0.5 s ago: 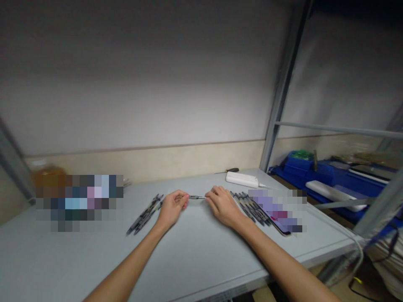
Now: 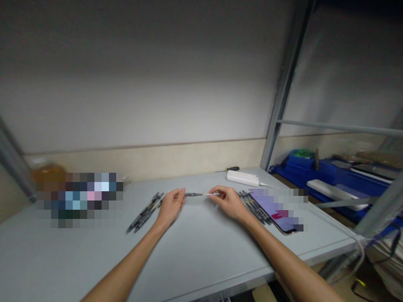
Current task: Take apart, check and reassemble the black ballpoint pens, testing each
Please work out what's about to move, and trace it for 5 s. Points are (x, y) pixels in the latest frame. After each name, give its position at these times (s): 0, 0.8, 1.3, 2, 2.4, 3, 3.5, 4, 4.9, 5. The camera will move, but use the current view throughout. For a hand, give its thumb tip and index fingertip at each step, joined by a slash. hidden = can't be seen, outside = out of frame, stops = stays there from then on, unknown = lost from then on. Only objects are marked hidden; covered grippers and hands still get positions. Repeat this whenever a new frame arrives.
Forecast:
left hand: (186, 188)/(184, 201) (191, 193)/(189, 187) (183, 185)/(181, 200) (180, 184)/(176, 197) (180, 184)/(177, 197) (181, 184)/(178, 198) (186, 187)/(183, 201) (192, 194)/(190, 195) stops
right hand: (210, 195)/(209, 195) (212, 192)/(212, 187) (215, 189)/(214, 184) (220, 185)/(219, 180) (219, 185)/(219, 180) (218, 185)/(218, 181) (211, 194)/(210, 188) (215, 184)/(216, 206) (211, 190)/(212, 199) (213, 187)/(215, 205)

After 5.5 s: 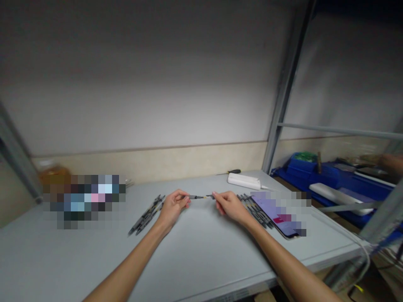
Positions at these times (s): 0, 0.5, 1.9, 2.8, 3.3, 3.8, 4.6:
black ballpoint pen: (201, 197) (203, 196) (207, 197) (221, 196) stops
left hand: (191, 197)/(189, 196) (194, 198)/(194, 201) (196, 204)/(200, 201) (192, 204)/(195, 207) stops
right hand: (213, 192)/(219, 211) (213, 196)/(210, 193) (217, 188)/(218, 193) (224, 167)/(228, 177) (226, 164)/(229, 176) (224, 166)/(229, 175) (223, 166)/(227, 175)

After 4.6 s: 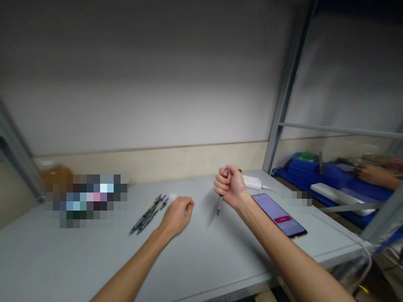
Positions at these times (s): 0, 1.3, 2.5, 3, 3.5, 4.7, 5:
black ballpoint pen: (222, 194) (235, 198) hidden hidden hidden hidden hidden
left hand: (191, 205)/(195, 208) (191, 205)/(194, 209) (169, 206)/(172, 202) (166, 206)/(172, 200) (200, 208)/(205, 203) (191, 214)/(193, 218) (197, 214)/(198, 215)
right hand: (225, 166)/(228, 175) (233, 199)/(235, 197) (217, 198)/(216, 196) (214, 203)/(212, 202) (203, 215)/(202, 210) (206, 208)/(209, 216) (207, 203)/(210, 209)

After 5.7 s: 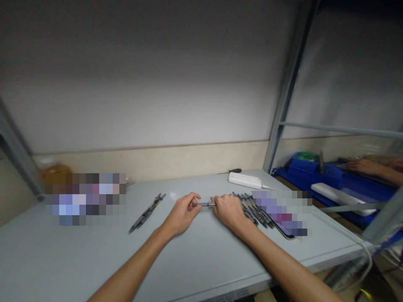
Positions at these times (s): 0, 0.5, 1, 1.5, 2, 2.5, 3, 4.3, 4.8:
black ballpoint pen: (205, 205) (199, 199) (200, 195) (199, 194) (199, 194) (197, 192) (197, 192) (200, 195) (200, 194)
left hand: (202, 205)/(202, 203) (193, 194)/(190, 207) (194, 197)/(193, 194) (190, 192)/(189, 196) (185, 187)/(182, 203) (180, 186)/(175, 199) (179, 185)/(173, 198) (189, 190)/(188, 196) (190, 193)/(187, 195)
right hand: (212, 198)/(217, 204) (205, 201)/(211, 198) (212, 195)/(210, 198) (212, 194)/(212, 195) (213, 193)/(212, 192) (218, 188)/(217, 186) (220, 186)/(220, 185) (214, 190)/(216, 205) (213, 191)/(214, 202)

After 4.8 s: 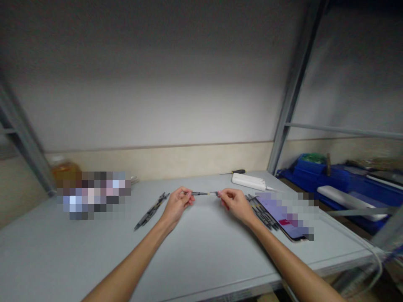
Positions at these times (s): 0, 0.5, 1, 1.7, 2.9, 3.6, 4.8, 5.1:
black ballpoint pen: (205, 194) (205, 196) (205, 196) (205, 197) (208, 199) (223, 192) (230, 188) (230, 187)
left hand: (194, 192)/(192, 194) (195, 194)/(193, 196) (196, 195)/(193, 196) (195, 194)/(192, 196) (202, 199)/(202, 206) (211, 210)/(212, 214) (198, 207)/(199, 213) (199, 207)/(199, 214)
right hand: (218, 191)/(218, 202) (217, 192)/(219, 206) (216, 196)/(216, 203) (216, 197)/(214, 204) (216, 193)/(217, 204) (226, 172)/(222, 175) (228, 162)/(233, 173) (227, 161)/(229, 173)

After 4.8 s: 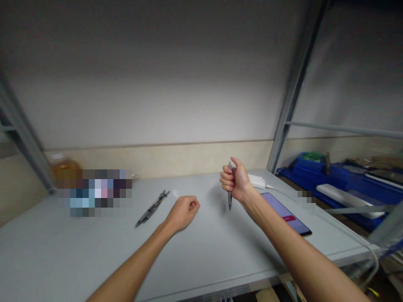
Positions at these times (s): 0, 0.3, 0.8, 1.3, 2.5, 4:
black ballpoint pen: (230, 186) (229, 185) (222, 193) (233, 195) hidden hidden
black ballpoint pen: hidden hidden hidden hidden (185, 195) (209, 205)
left hand: (198, 205)/(199, 211) (198, 205)/(199, 212) (196, 203)/(196, 209) (164, 199)/(166, 193) (187, 195)/(191, 191) (207, 205)/(206, 208)
right hand: (228, 160)/(232, 172) (227, 159)/(228, 171) (222, 195)/(221, 198) (236, 195)/(234, 192) (209, 200)/(206, 192) (212, 198)/(216, 204)

